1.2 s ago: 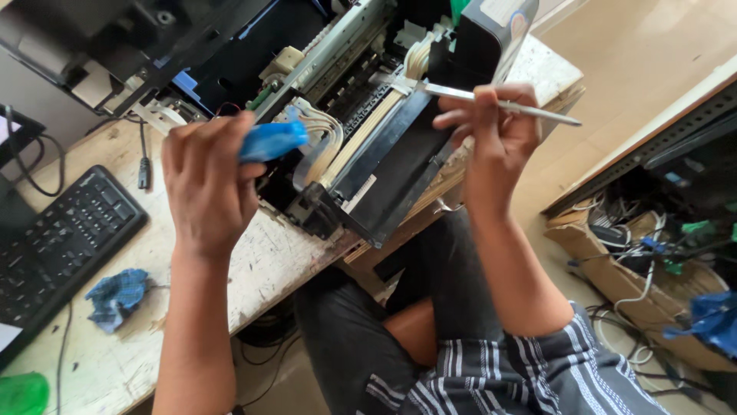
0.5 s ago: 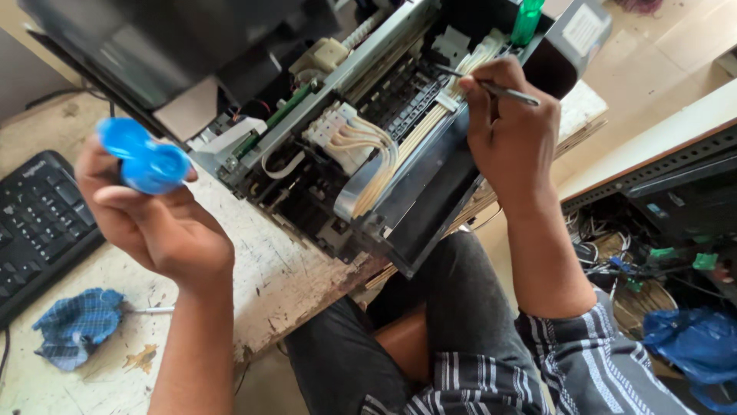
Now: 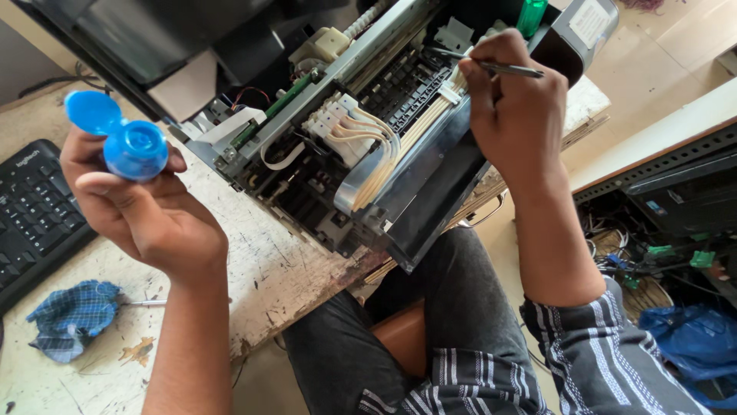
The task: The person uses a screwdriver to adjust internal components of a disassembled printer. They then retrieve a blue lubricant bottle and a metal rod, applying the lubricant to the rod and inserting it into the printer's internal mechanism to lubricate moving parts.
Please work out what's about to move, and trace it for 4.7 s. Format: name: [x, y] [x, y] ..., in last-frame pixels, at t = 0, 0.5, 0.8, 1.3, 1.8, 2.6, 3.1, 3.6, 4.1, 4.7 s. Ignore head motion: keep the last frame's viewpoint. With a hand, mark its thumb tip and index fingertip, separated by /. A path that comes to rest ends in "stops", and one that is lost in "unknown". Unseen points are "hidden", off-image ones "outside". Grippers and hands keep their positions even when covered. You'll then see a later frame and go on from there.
blue flip-top lubricant bottle: [136, 152] [130, 148] [125, 149] [127, 151] [259, 193] [278, 193] [281, 192] [283, 190] [261, 178] [153, 155]
thin metal rod: [486, 63] [477, 63] [477, 58] [476, 60] [493, 122] [455, 159] [450, 159] [448, 158] [485, 114] hidden
left hand: [93, 177]/[121, 153] [88, 176]/[116, 152] [72, 180]/[106, 140] [69, 185]/[108, 139] [225, 230]/[214, 166] [255, 214]/[249, 164] [259, 208]/[254, 163] [263, 200]/[258, 161] [229, 202]/[230, 145] [78, 172]/[122, 123]
right hand: [472, 62]/[482, 66] [458, 62]/[467, 66] [455, 58]/[467, 56] [462, 59]/[468, 60] [536, 107]/[516, 120] [491, 148]/[476, 157] [482, 147]/[468, 159] [479, 144]/[465, 154] [516, 109]/[500, 116] outside

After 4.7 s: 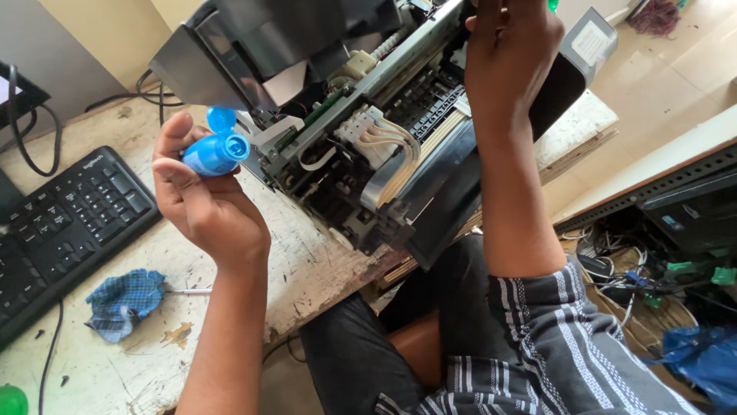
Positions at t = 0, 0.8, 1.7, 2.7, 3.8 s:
blue flip-top lubricant bottle: [212, 156] [208, 158] [201, 159] [177, 135] [262, 282]
thin metal rod: hidden hidden hidden [539, 98] [462, 313]
left hand: [154, 167]/[189, 128] [146, 167]/[183, 129] [140, 170]/[177, 132] [129, 170]/[181, 127] [275, 287]/[222, 249]
right hand: outside outside outside [564, 103]/[560, 104] [484, 316]/[478, 310]

